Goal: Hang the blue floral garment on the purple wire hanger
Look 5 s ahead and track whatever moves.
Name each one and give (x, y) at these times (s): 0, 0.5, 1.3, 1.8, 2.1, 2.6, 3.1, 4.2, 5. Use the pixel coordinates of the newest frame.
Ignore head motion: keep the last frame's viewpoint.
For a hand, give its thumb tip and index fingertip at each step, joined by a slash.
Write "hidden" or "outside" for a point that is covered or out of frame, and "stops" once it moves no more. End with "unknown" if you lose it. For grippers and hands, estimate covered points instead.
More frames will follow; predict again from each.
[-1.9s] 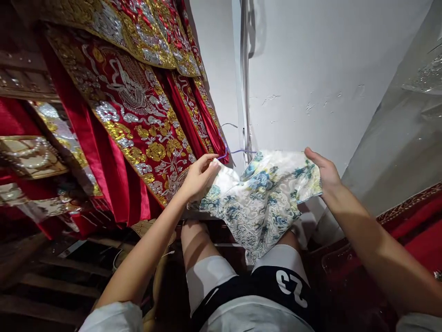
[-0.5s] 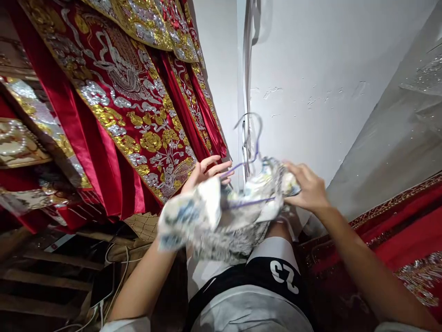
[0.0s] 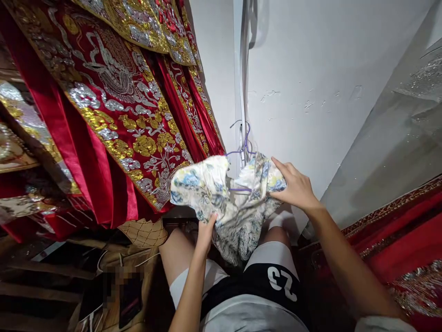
blue floral garment: (233, 205) (239, 206) (245, 203) (243, 201) (245, 199) (251, 207) (240, 204) (244, 240) (243, 220)
left hand: (217, 212)/(212, 208) (222, 226)/(217, 220) (241, 237)/(236, 230) (245, 237)/(247, 237) (247, 236)/(250, 239) (257, 162)/(256, 166) (201, 184)/(203, 183) (241, 203)/(244, 204) (211, 238)/(212, 242)
right hand: (271, 189)/(271, 159) (289, 209)/(286, 211) (240, 224)/(247, 241) (251, 201)/(252, 213) (258, 162)/(255, 174) (261, 165)/(257, 179) (250, 200)/(251, 212) (241, 215)/(233, 214) (255, 183)/(249, 174)

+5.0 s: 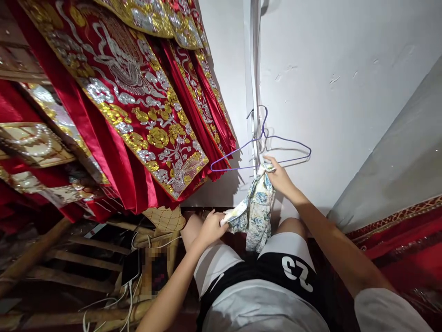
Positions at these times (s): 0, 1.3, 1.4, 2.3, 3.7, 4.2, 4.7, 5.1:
blue floral garment: (257, 210) (277, 203) (276, 198) (270, 194) (274, 256) (241, 286) (240, 198) (249, 197)
purple wire hanger: (261, 149) (261, 149) (261, 149) (266, 145) (245, 208) (230, 211) (248, 140) (255, 147)
left hand: (226, 226)/(226, 230) (221, 172)/(233, 163) (223, 172)/(235, 163) (223, 160)/(218, 164) (252, 200)/(254, 206) (249, 208)/(243, 205) (218, 207)/(223, 203) (246, 224)/(238, 215)
right hand: (269, 173)/(263, 164) (321, 160)/(322, 152) (323, 158)/(325, 145) (330, 160)/(310, 169) (266, 214)/(260, 192) (231, 214)/(225, 190) (265, 152)/(270, 129) (271, 162)/(281, 138)

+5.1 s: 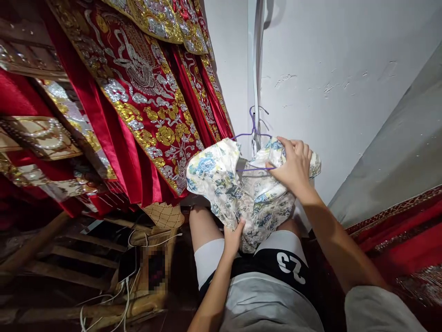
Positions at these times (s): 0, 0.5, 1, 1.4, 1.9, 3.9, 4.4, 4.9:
blue floral garment: (247, 194) (241, 192) (244, 193) (248, 188) (249, 187) (266, 222) (274, 236) (248, 208)
left hand: (244, 220)/(235, 212) (246, 224)/(240, 214) (236, 223)/(220, 216) (249, 214)/(251, 215) (251, 217)/(253, 222) (261, 197)/(262, 188) (259, 220)/(255, 229) (213, 199)/(214, 199)
right hand: (269, 161)/(278, 139) (254, 196)/(260, 208) (254, 209)/(256, 220) (248, 208)/(251, 218) (253, 190)/(259, 201) unknown

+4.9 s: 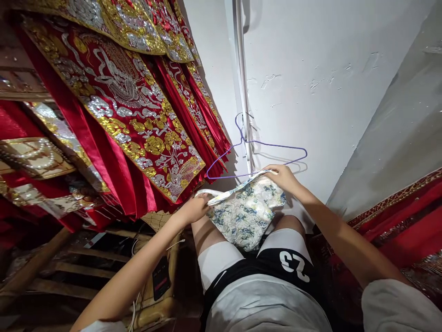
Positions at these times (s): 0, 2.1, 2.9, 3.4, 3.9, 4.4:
blue floral garment: (245, 210) (256, 190) (209, 249) (250, 188) (242, 193) (248, 190)
purple wire hanger: (253, 155) (219, 143) (226, 190) (250, 142) (246, 151) (246, 151)
left hand: (211, 204)/(212, 204) (227, 151)/(226, 149) (227, 191)/(227, 182) (235, 202)/(231, 198) (238, 216)/(236, 213) (247, 221)/(245, 217)
right hand: (264, 173)/(260, 173) (283, 172)/(260, 163) (245, 196)/(245, 164) (263, 164)/(270, 127) (250, 202)/(254, 209) (249, 216)/(256, 225)

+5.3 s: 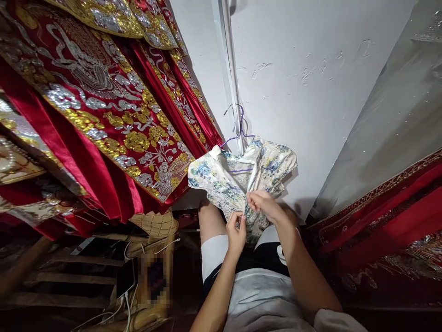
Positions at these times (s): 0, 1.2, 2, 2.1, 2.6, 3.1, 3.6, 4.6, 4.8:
blue floral garment: (242, 183) (243, 183) (265, 189) (263, 204) (267, 212) (238, 199) (242, 195) (256, 191) (250, 189)
purple wire hanger: (240, 147) (240, 147) (240, 147) (240, 147) (240, 147) (240, 147) (254, 147) (242, 144) (240, 142)
left hand: (244, 217)/(246, 221) (194, 184)/(199, 182) (257, 201)/(258, 204) (257, 197)/(259, 198) (249, 209)/(239, 220) (209, 196)/(205, 202) (213, 170)/(214, 170) (212, 149)/(209, 143) (213, 151)/(212, 153)

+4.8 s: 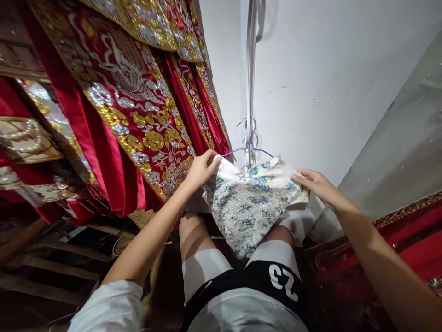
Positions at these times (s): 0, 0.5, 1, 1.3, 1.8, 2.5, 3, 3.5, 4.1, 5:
blue floral garment: (252, 200) (272, 206) (262, 210) (236, 239) (219, 275) (240, 188) (242, 203) (236, 200) (240, 196) (241, 194)
purple wire hanger: (249, 153) (263, 150) (264, 150) (226, 185) (218, 235) (243, 139) (241, 156) stops
left hand: (221, 158)/(219, 159) (244, 148)/(242, 152) (247, 148)/(248, 151) (225, 180)/(233, 178) (227, 207)/(240, 203) (179, 207)/(193, 195) (225, 221)/(221, 217) (224, 224)/(221, 220) (232, 228)/(225, 220) (252, 224)/(250, 230)
right hand: (289, 174)/(287, 173) (297, 177)/(288, 174) (272, 166)/(260, 158) (246, 215)/(243, 202) (224, 216)/(232, 188) (272, 157)/(272, 137) (259, 194)/(271, 176) (242, 201)/(243, 216) (239, 212)/(241, 224) (252, 158)/(250, 170)

